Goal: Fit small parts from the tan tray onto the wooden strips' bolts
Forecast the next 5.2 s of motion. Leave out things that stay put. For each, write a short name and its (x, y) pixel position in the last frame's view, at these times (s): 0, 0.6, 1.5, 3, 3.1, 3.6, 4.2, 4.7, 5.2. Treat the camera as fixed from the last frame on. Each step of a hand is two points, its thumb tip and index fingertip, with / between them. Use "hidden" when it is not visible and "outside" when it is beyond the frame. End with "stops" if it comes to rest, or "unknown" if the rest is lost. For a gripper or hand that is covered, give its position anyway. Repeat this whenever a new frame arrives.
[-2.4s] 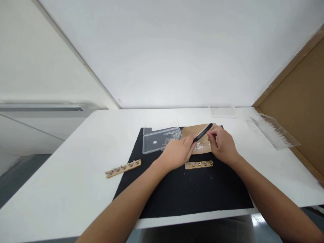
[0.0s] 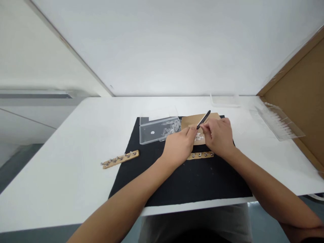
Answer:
black nail file: (202, 121) (202, 120) (179, 112) (175, 116) stops
clear nail tip: (200, 126) (199, 126) (202, 130) (201, 140) (201, 139) (201, 138) (197, 153) (193, 155) (193, 155)
left hand: (196, 132)/(195, 128) (194, 132)/(194, 127) (176, 123)/(174, 117) (202, 139)/(201, 142) (202, 139)/(200, 142) (202, 140)/(200, 143) (186, 127)/(188, 137) (186, 128)/(185, 136) (185, 128)/(185, 135)
right hand: (203, 123)/(207, 129) (202, 122)/(206, 128) (202, 129)/(211, 134) (201, 138)/(208, 144) (200, 138)/(207, 139) (198, 138)/(202, 135) (191, 161)/(199, 150) (190, 164)/(198, 153) (190, 163)/(197, 152)

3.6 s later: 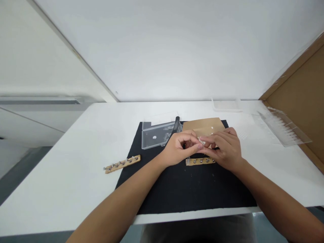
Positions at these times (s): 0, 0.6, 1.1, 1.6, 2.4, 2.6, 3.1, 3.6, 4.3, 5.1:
clear nail tip: (202, 144) (198, 159) (194, 161) stops
left hand: (203, 146)/(201, 149) (187, 133)/(189, 142) (187, 134)/(186, 142) (186, 134)/(186, 140) (186, 134)/(186, 141) (186, 134)/(186, 141) (186, 134)/(186, 140) (175, 125)/(179, 133) (163, 124)/(165, 123) (167, 130)/(168, 134)
right hand: (199, 143)/(203, 141) (192, 168)/(200, 155) (191, 170)/(200, 158) (191, 168)/(198, 158) (191, 167)/(198, 157) (191, 166)/(198, 157) (191, 167)/(196, 155) (194, 160)/(196, 160) (194, 160)/(199, 162) (194, 160)/(199, 162)

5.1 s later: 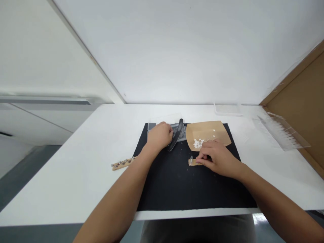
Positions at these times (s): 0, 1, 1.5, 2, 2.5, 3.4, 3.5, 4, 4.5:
black nail file: (177, 134) (177, 134) (177, 134) (177, 134) (180, 128) (188, 123) (197, 124) (206, 133) (206, 130)
clear nail tip: hidden (188, 124) (203, 138) (206, 141) (211, 138) (209, 136) (208, 136) (210, 133) (205, 134)
left hand: (171, 131)/(171, 135) (188, 126)/(186, 127) (202, 140)/(201, 139) (205, 146)/(204, 144) (183, 129)/(178, 127) (184, 128)/(184, 127) (193, 131)/(194, 127) (202, 138)/(204, 135) (199, 135)/(200, 136)
right hand: (197, 160)/(201, 162) (200, 148)/(200, 148) (204, 141)/(202, 139) (209, 142)/(208, 141) (214, 136)/(213, 135) (209, 135)/(212, 139) (208, 136)/(211, 140) (212, 134)/(213, 138) (207, 134)/(209, 140)

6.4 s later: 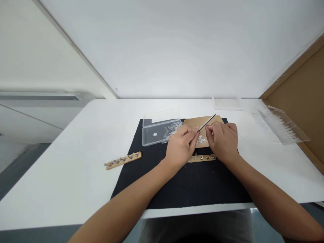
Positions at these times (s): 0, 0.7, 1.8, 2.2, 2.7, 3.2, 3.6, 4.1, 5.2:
black nail file: (205, 125) (204, 125) (202, 124) (204, 125) (186, 111) (176, 121) (176, 125) stops
clear nail tip: (206, 126) (205, 127) (204, 125) (203, 128) (202, 134) (205, 130) (201, 132) (205, 136) (204, 139)
left hand: (199, 132)/(200, 131) (198, 134)/(200, 132) (197, 133)/(199, 134) (197, 133)/(199, 135) (180, 121)/(180, 116) (171, 127)/(172, 129) (199, 132)/(203, 134) (205, 138)/(205, 138) (205, 138)/(205, 137)
right hand: (208, 127)/(211, 134) (207, 127)/(210, 134) (205, 127)/(208, 133) (205, 128)/(208, 134) (203, 132)/(206, 137) (207, 130)/(210, 134) (205, 133)/(210, 138) (208, 138)/(209, 141) (202, 143)/(207, 145)

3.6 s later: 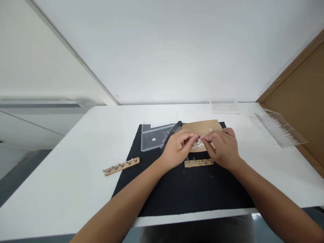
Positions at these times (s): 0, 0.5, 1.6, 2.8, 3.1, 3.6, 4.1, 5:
clear nail tip: (199, 137) (203, 140) (203, 143) (202, 143) (201, 153) (200, 162) stops
left hand: (198, 136)/(202, 138) (203, 143)/(204, 143) (203, 143)/(203, 142) (201, 142)/(199, 142) (192, 133)/(193, 136) (190, 135)/(191, 136) stops
right hand: (203, 138)/(208, 142) (206, 142)/(207, 146) (200, 147)/(205, 150) (199, 144)/(201, 140) (199, 158)/(202, 150) (197, 168)/(202, 159) (198, 164)/(203, 160) (197, 165)/(204, 161)

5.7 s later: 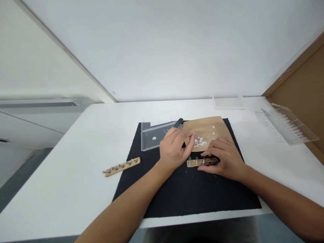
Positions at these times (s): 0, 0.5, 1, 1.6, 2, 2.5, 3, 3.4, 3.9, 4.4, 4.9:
left hand: (192, 135)/(194, 136) (191, 133)/(192, 131) (189, 133)/(195, 130) (172, 129)/(171, 132) (175, 132)/(171, 133) (175, 131)/(173, 129) (176, 132)/(174, 131) (174, 132)/(173, 128) (175, 126)/(176, 126) (177, 125)/(175, 124) (177, 124)/(178, 124)
right hand: (199, 168)/(204, 156) (200, 162)/(209, 163) (200, 163)/(207, 162) (207, 152)/(213, 158) (207, 152)/(214, 158) (207, 152)/(214, 159) (208, 151)/(215, 158) (213, 144)/(219, 152) stops

